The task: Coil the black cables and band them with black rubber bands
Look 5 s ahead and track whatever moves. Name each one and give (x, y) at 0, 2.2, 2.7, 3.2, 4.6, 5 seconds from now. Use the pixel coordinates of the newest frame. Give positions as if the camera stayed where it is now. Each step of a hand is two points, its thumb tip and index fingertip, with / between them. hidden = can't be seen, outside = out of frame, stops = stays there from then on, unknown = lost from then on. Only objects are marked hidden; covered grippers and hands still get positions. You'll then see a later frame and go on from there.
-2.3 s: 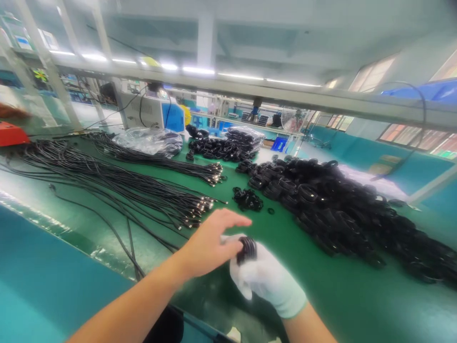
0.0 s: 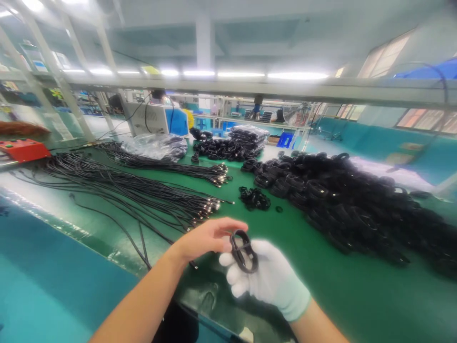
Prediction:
coiled black cable: (243, 252) outside outside stops
few loose black cables: hidden hidden hidden (160, 235) (113, 208) (150, 222)
right hand: (251, 242)/(227, 257) outside (280, 299)/(275, 266) (292, 285)/(286, 268) (227, 287)/(215, 277) (245, 247)/(241, 234)

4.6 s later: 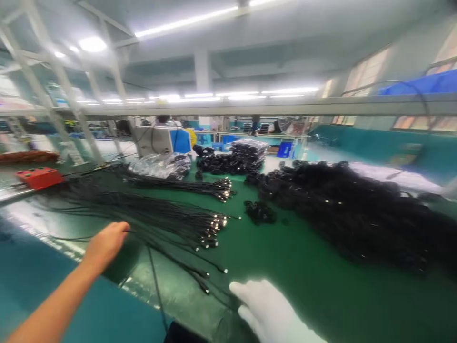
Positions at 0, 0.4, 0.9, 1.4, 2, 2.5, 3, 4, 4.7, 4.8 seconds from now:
tangled clump of black rubber bands: hidden hidden (269, 218) (252, 246) (260, 222) (279, 243) (250, 250) (277, 241) (268, 257) (270, 259)
few loose black cables: (129, 230) (162, 242) stops
left hand: (125, 229)/(131, 229) (200, 202)/(202, 199) (268, 230)/(272, 227) (248, 244)/(255, 245) (265, 227)/(262, 223) (276, 236)/(277, 243) (245, 251)/(247, 256) (270, 242)/(271, 247) (260, 250)/(262, 253) (265, 255)/(266, 256)
right hand: (243, 308)/(230, 298) (258, 263)/(252, 250) (285, 253)/(278, 244) (313, 243)/(306, 246) (302, 234)/(296, 231) (284, 241)/(281, 242) (294, 262)/(292, 268) (279, 245)/(278, 249) (297, 281)/(306, 289) (293, 275)/(306, 285)

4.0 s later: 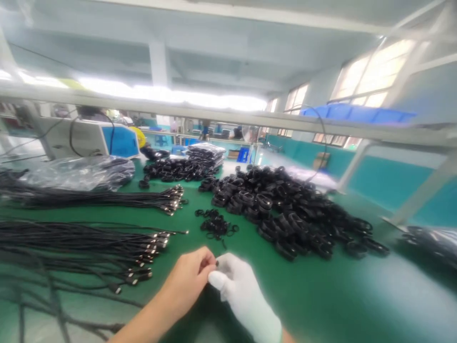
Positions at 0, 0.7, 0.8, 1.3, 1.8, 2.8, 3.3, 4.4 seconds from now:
tangled clump of black rubber bands: (216, 263) (208, 283) (210, 285) (209, 283) (215, 279) (216, 275) (222, 278) (215, 270)
left hand: (209, 265)/(210, 272) (199, 277)/(202, 280) (205, 281)/(207, 282) (197, 280)/(200, 284) (211, 280)/(214, 283) (209, 281)/(211, 288) (207, 253)/(205, 258) (211, 269)/(210, 275)
right hand: (216, 270)/(216, 273) (234, 307)/(242, 315) (231, 300)/(243, 308) (220, 281)/(212, 276) (229, 267)/(222, 263) (230, 260)/(229, 271) (225, 273)/(229, 286) (219, 274)/(217, 278)

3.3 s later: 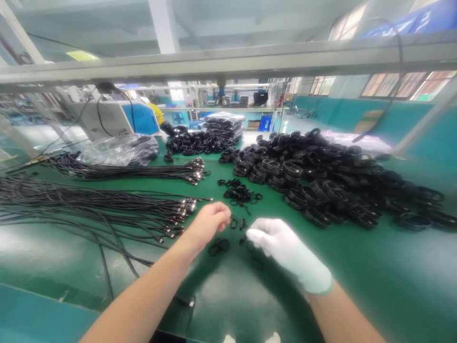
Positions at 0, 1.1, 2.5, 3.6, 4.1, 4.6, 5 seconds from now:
tangled clump of black rubber bands: (247, 236) (240, 230) (252, 230) (243, 228) (245, 233) stops
left hand: (230, 214)/(230, 219) (236, 229)/(235, 233) (218, 228)/(219, 233) (242, 223)/(245, 227) (224, 220)/(230, 219) (238, 228)/(239, 234) (231, 223)/(234, 227)
right hand: (250, 232)/(255, 243) (244, 233)/(242, 236) (259, 234)/(260, 241) (248, 224)/(248, 234) (249, 224)/(251, 235) (245, 225)/(245, 237) (250, 225)/(249, 231)

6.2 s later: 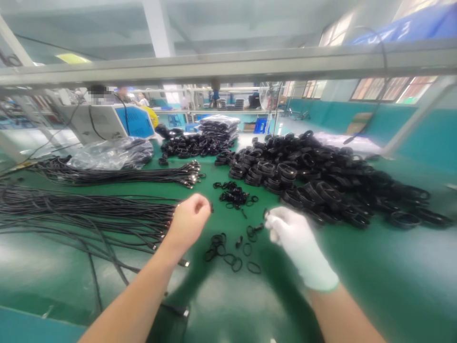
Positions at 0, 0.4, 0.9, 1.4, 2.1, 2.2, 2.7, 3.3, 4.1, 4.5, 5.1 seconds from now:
small bunch of black rubber bands: hidden hidden hidden hidden hidden hidden hidden hidden (240, 196) (247, 214) (250, 232)
left hand: (209, 212)/(212, 217) (240, 224)/(243, 227) (260, 219)/(263, 220) (240, 211)/(242, 213) (244, 214)/(246, 218) (246, 213)/(247, 217) (251, 216)/(252, 221) (223, 208)/(225, 210) (238, 205)/(241, 208) (246, 215)/(246, 216) (221, 227)/(223, 227)
right hand: (268, 219)/(264, 222) (272, 237)/(276, 248) (271, 221)/(267, 223) (262, 221)/(263, 228) (266, 219)/(269, 229) (266, 220)/(267, 229) (257, 221)/(258, 227) (258, 228)/(263, 236) (260, 216)/(260, 224) (258, 214)/(253, 210) (258, 217)/(256, 220)

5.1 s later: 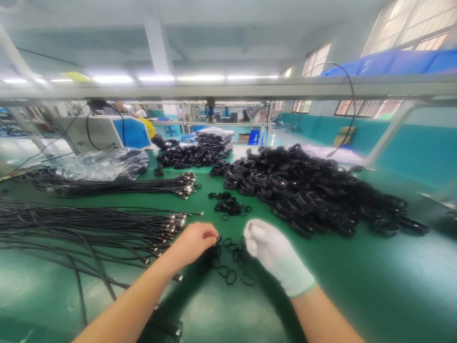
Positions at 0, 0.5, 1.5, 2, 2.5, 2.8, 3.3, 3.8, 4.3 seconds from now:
small bunch of black rubber bands: hidden hidden (219, 201) (222, 230) (225, 233) stops
left hand: (215, 237)/(218, 238) (235, 233)/(239, 240) (218, 202)/(215, 201) (224, 226)/(221, 226) (220, 220)/(220, 223) (217, 224)/(219, 225) (212, 217)/(211, 221) (224, 228)/(228, 227) (215, 228)/(220, 226)
right hand: (251, 227)/(249, 230) (245, 234)/(245, 242) (251, 236)/(247, 229) (240, 232)/(237, 228) (232, 231)/(233, 238) (232, 232)/(235, 240) (235, 231)/(236, 235) (234, 232)/(235, 237) (230, 233)/(233, 238)

